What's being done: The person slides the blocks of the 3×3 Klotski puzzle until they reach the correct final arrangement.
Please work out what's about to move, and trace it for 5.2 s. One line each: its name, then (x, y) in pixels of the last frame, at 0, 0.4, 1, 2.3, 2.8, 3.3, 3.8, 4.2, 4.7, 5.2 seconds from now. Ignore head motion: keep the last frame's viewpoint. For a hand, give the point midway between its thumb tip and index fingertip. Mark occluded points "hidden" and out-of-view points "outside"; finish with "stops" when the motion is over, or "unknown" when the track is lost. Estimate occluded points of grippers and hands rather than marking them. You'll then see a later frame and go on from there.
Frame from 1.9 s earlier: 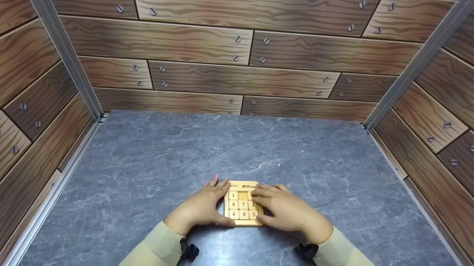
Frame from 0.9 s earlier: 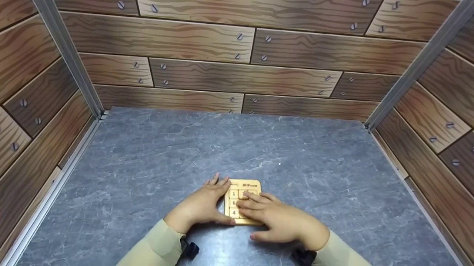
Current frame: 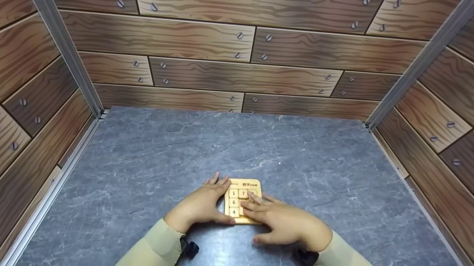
wooden tile numbered 2: hidden (253, 203) (244, 203) (244, 203) (244, 201) (243, 193) stops
wooden tile numbered 6: (234, 202) (234, 202) (234, 202) (234, 202) (234, 202) (234, 202) (234, 202) (234, 202) (234, 202) (235, 212)
wooden tile numbered 7: (243, 194) (243, 194) (243, 194) (253, 194) hidden hidden hidden (253, 193) stops
wooden tile numbered 8: (244, 212) (244, 212) (244, 212) (244, 212) (244, 212) (245, 211) (244, 203) hidden hidden hidden
right hand: (253, 225) (260, 219) (256, 218) (259, 208) (255, 215) (251, 217) (252, 220) (246, 228) (250, 223) (248, 231)

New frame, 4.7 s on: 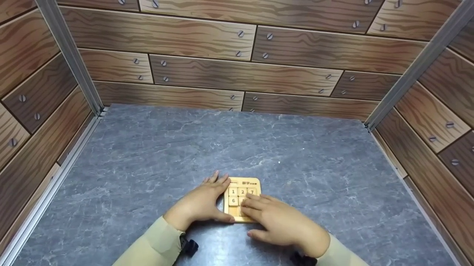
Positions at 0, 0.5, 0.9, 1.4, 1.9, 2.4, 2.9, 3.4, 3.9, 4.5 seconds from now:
wooden tile numbered 2: (242, 191) (242, 191) (242, 191) (242, 191) (242, 191) (242, 191) (242, 191) (252, 192) stops
wooden tile numbered 6: (233, 200) (234, 210) stops
right hand: (250, 221) (247, 229) (253, 218) (251, 218) (254, 219) (261, 211) (255, 210) (259, 208) (252, 213) (247, 221)

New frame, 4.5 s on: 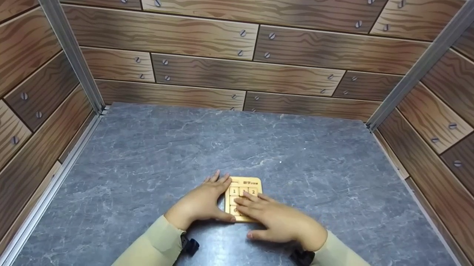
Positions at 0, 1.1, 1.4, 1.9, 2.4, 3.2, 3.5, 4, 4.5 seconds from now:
wooden tile numbered 4: (245, 210) (245, 210) (245, 210) (236, 210) stops
wooden tile numbered 6: (235, 210) (235, 200) stops
wooden tile numbered 8: (236, 200) (243, 201) (244, 201) (244, 201) (244, 201) (244, 202) (244, 210) stops
right hand: (248, 220) (250, 218) (257, 221) (250, 223) (254, 221) (256, 218) (257, 220) (259, 215) (262, 207)

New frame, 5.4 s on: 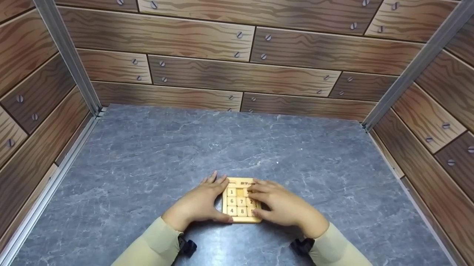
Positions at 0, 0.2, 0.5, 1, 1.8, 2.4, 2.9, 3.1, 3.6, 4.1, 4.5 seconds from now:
wooden tile numbered 1: (232, 192) (232, 192) (232, 192) (232, 192) (232, 192) (232, 192) (232, 192) (232, 192) (241, 192) hidden hidden
wooden tile numbered 2: (251, 202) (251, 202) (251, 202) (251, 202) (241, 201) (241, 201) (241, 201) (241, 201) (241, 201) hidden hidden
wooden tile numbered 3: (250, 192) (251, 193) (251, 193) (251, 192) (251, 194) (251, 202) (251, 201) hidden hidden hidden hidden
wooden tile numbered 7: (241, 201) (241, 201) (241, 201) (241, 192) (241, 192) (241, 192) (250, 192) hidden hidden hidden hidden
right hand: (256, 204) (259, 204) (252, 213) (256, 209) (256, 210) (256, 210) (258, 206) (248, 204) (250, 206) (242, 210) (241, 217)

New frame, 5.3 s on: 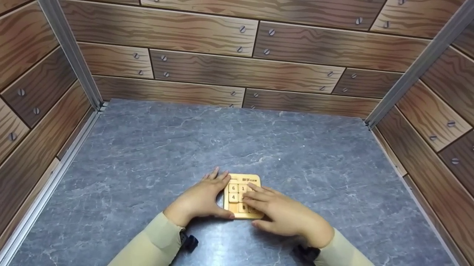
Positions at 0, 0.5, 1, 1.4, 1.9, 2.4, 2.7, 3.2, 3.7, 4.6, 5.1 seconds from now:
wooden tile numbered 2: hidden hidden (243, 201) (243, 207) (244, 207) (244, 207) (244, 207) (244, 207) (247, 208) (251, 208) (254, 208)
wooden tile numbered 3: hidden hidden hidden hidden (251, 198) (243, 197) (243, 197) (243, 197) (243, 197) (244, 205) (244, 207)
wooden tile numbered 5: (253, 208) (253, 208) (253, 208) (253, 208) (253, 208) (253, 208) (253, 207) (253, 198) hidden hidden (252, 198)
right hand: (253, 213) (248, 224) (254, 217) (254, 218) (256, 212) (260, 203) (262, 214) (262, 212) (256, 222) (255, 219) (260, 210)

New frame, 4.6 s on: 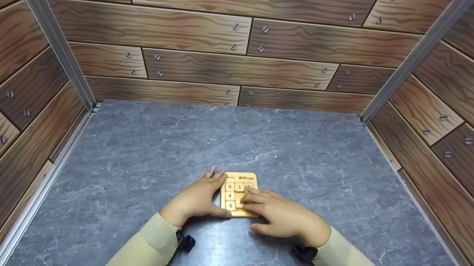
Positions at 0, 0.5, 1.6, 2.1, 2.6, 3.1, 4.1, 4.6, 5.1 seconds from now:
wooden tile numbered 2: (249, 206) (251, 206) (250, 197) (250, 196) (250, 196) (250, 196) hidden hidden hidden
wooden tile numbered 3: (241, 203) (241, 206) (241, 206) (240, 206) (244, 205) (250, 206) hidden hidden hidden
wooden tile numbered 4: (230, 196) (230, 196) (230, 196) (230, 196) (230, 196) (230, 196) (230, 196) (231, 206) (231, 206)
wooden tile numbered 5: hidden (249, 196) (240, 196) (240, 196) (240, 196) (240, 196) hidden hidden hidden
right hand: (252, 217) (257, 208) (259, 214) (251, 222) (256, 223) (260, 222) (247, 212) (241, 220) (241, 218)

